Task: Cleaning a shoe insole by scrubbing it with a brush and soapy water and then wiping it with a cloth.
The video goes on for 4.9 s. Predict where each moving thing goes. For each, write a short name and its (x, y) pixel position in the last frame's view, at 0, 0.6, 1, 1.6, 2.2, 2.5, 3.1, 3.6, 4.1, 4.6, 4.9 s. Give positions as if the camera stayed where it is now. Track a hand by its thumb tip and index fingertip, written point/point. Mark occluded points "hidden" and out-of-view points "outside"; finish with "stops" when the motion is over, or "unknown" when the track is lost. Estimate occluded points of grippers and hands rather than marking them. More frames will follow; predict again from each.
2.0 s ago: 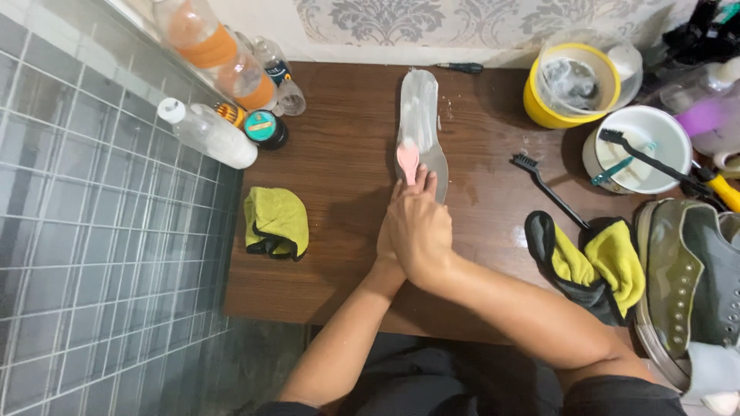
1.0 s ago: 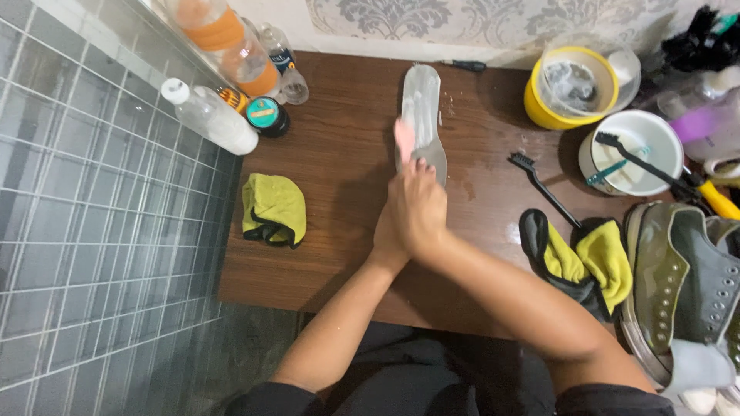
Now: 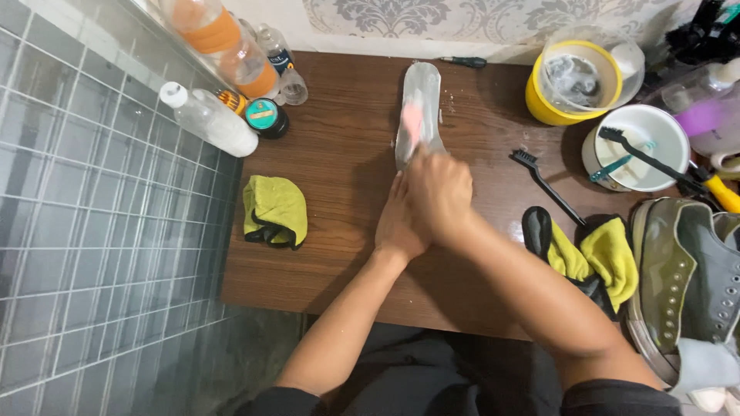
grey shoe insole: (425, 134) (420, 124) (417, 136) (416, 136) (420, 135) (417, 132) (416, 131) (415, 129) (416, 133) (411, 132) (409, 131)
pink scrubbing brush: (413, 124) (424, 145) (434, 126) (437, 140) (444, 120) (440, 146) (441, 113) (438, 104) (438, 116) (428, 115) (420, 119)
right hand: (419, 181)/(428, 154) (435, 186)/(437, 182) (440, 172)/(444, 151) (447, 196)/(444, 169) (446, 174)/(448, 150) (453, 203)/(445, 176) (448, 167)/(449, 141) (444, 152)/(445, 133) (444, 165)/(447, 152) (417, 162)/(428, 149) (416, 163)/(418, 160)

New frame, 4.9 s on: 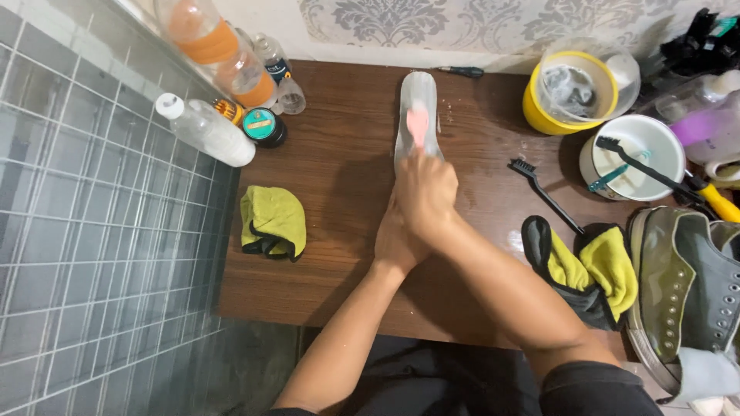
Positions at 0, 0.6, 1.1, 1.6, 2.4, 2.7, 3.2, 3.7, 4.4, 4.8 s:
grey shoe insole: (407, 140) (402, 138) (401, 139) (408, 142) (416, 142) stops
pink scrubbing brush: (417, 127) (413, 88) (408, 89) (422, 134) (438, 127) (446, 173) (445, 174) (454, 172) (443, 127) (445, 149)
left hand: (440, 212)/(431, 184) (440, 212)/(432, 184) (440, 213)/(434, 181) (434, 228)/(432, 182) (445, 216)/(436, 178) (445, 210)/(435, 178) stops
right hand: (415, 171)/(416, 168) (420, 128)/(419, 126) (419, 140)/(416, 118) (436, 183)/(431, 163) (444, 180)/(445, 154) (469, 232)/(455, 199) (474, 231)/(456, 199) (480, 233)/(464, 199) (465, 181)/(451, 152) (465, 199)/(453, 174)

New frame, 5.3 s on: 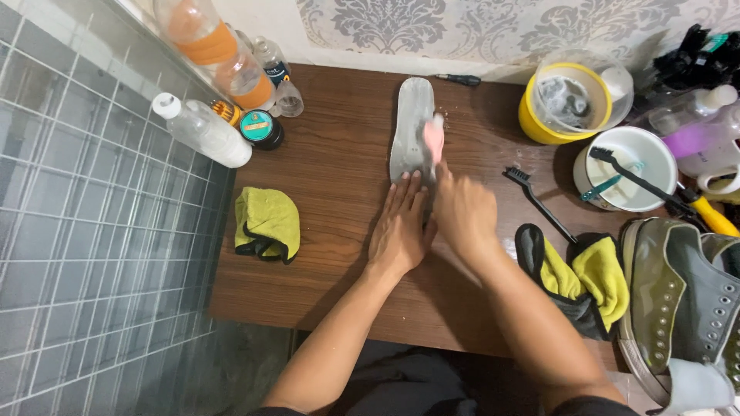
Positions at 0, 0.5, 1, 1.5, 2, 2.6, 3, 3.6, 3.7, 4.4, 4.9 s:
pink scrubbing brush: (435, 140) (423, 141) (408, 131) (400, 166) (402, 127) (409, 129) (411, 112) (406, 97) (407, 116) (414, 114) (428, 89)
left hand: (435, 216)/(426, 190) (426, 232)/(422, 188) (429, 230)/(424, 183) (432, 240)/(427, 187) (427, 228)/(425, 184) (431, 220)/(425, 186) (435, 216)/(424, 195) stops
right hand: (443, 191)/(442, 167) (429, 193)/(435, 183) (424, 176)/(420, 159) (419, 206)/(417, 197) (417, 179)/(415, 155) (422, 167)/(421, 167) (422, 145)/(423, 148) (420, 144)/(415, 131) (418, 150)/(418, 151) (425, 148)/(424, 149) (443, 137)/(437, 117)

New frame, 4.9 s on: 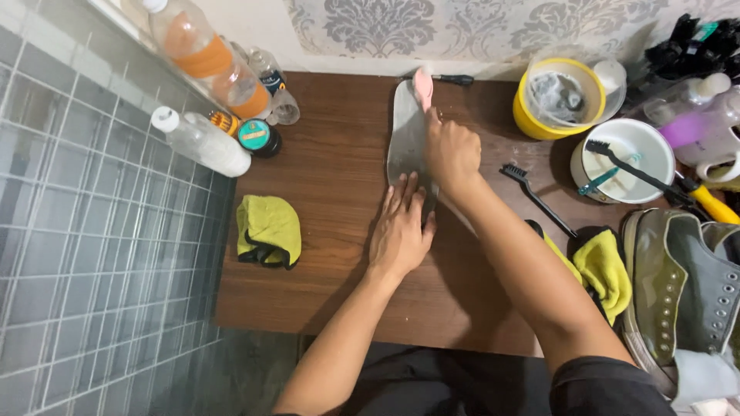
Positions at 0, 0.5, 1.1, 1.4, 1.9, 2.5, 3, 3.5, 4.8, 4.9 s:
pink scrubbing brush: (424, 90) (427, 120) (411, 93) (400, 93) (402, 132) (400, 124) (397, 150) (405, 164) (426, 93) (424, 92)
left hand: (434, 214)/(423, 190) (433, 216)/(422, 193) (432, 216)/(423, 188) (432, 215)/(422, 187) (427, 222)/(422, 186) (436, 220)/(425, 183) (426, 227)/(423, 185) (426, 237)/(427, 192) (432, 215)/(421, 191) (432, 214)/(422, 191)
right hand: (441, 137)/(434, 118) (437, 158)/(434, 156) (422, 137)/(420, 126) (413, 135)/(410, 122) (414, 175)/(411, 157) (419, 166)/(413, 151) (414, 193)/(412, 182) (424, 216)/(424, 204) (442, 136)/(433, 117) (441, 137)/(432, 117)

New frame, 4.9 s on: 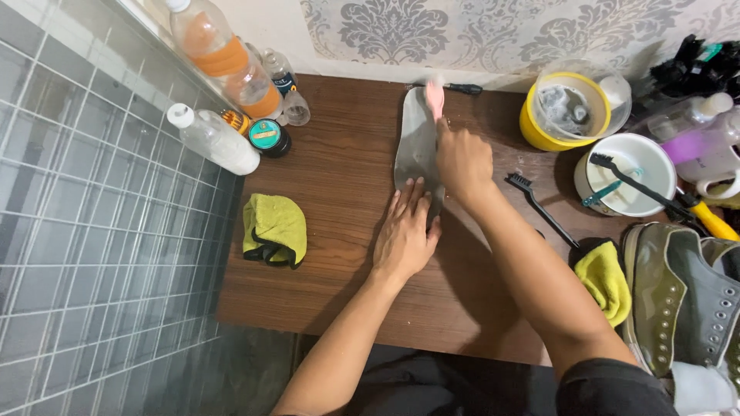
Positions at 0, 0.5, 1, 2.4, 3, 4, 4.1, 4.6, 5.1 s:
grey shoe insole: (417, 155) (422, 158) (449, 169) (415, 172) (415, 170) (418, 178) stops
pink scrubbing brush: (435, 99) (475, 212) (517, 227) (588, 111) (594, 101) (445, 173) (447, 171) (437, 168) (444, 165)
left hand: (438, 220)/(429, 196) (442, 221)/(433, 196) (414, 161)/(440, 117) (423, 234)/(390, 195) (423, 233)/(395, 200) (421, 244)/(397, 201) (412, 242)/(392, 198) (403, 225)/(382, 190) (404, 217)/(380, 188)
right hand: (449, 144)/(441, 125) (492, 261)/(479, 231) (519, 274)/(513, 249) (631, 131)/(612, 127) (639, 129)/(617, 127) (468, 227)/(453, 200) (463, 223)/(450, 198) (468, 190)/(449, 155) (463, 185)/(452, 163)

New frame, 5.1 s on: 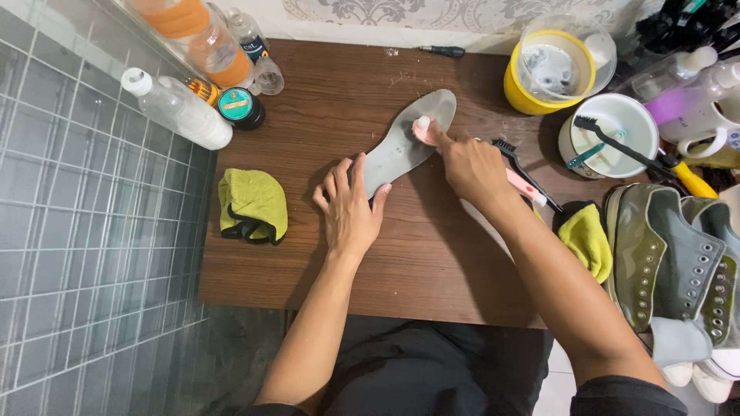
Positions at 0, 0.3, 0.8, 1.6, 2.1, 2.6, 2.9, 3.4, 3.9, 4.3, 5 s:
pink scrubbing brush: (425, 132) (424, 133) (408, 163) (444, 140) (400, 172) (442, 117) (445, 109) (399, 158) (445, 124) (422, 145) (431, 136)
right hand: (446, 152)/(434, 129) (451, 161)/(451, 160) (432, 187)/(416, 174) (459, 162)/(452, 140) (418, 194)/(407, 177) (462, 146)/(451, 122) (464, 137)/(454, 110) (427, 184)/(407, 160) (462, 151)/(454, 129) (442, 180)/(440, 170) (440, 171)/(438, 167)

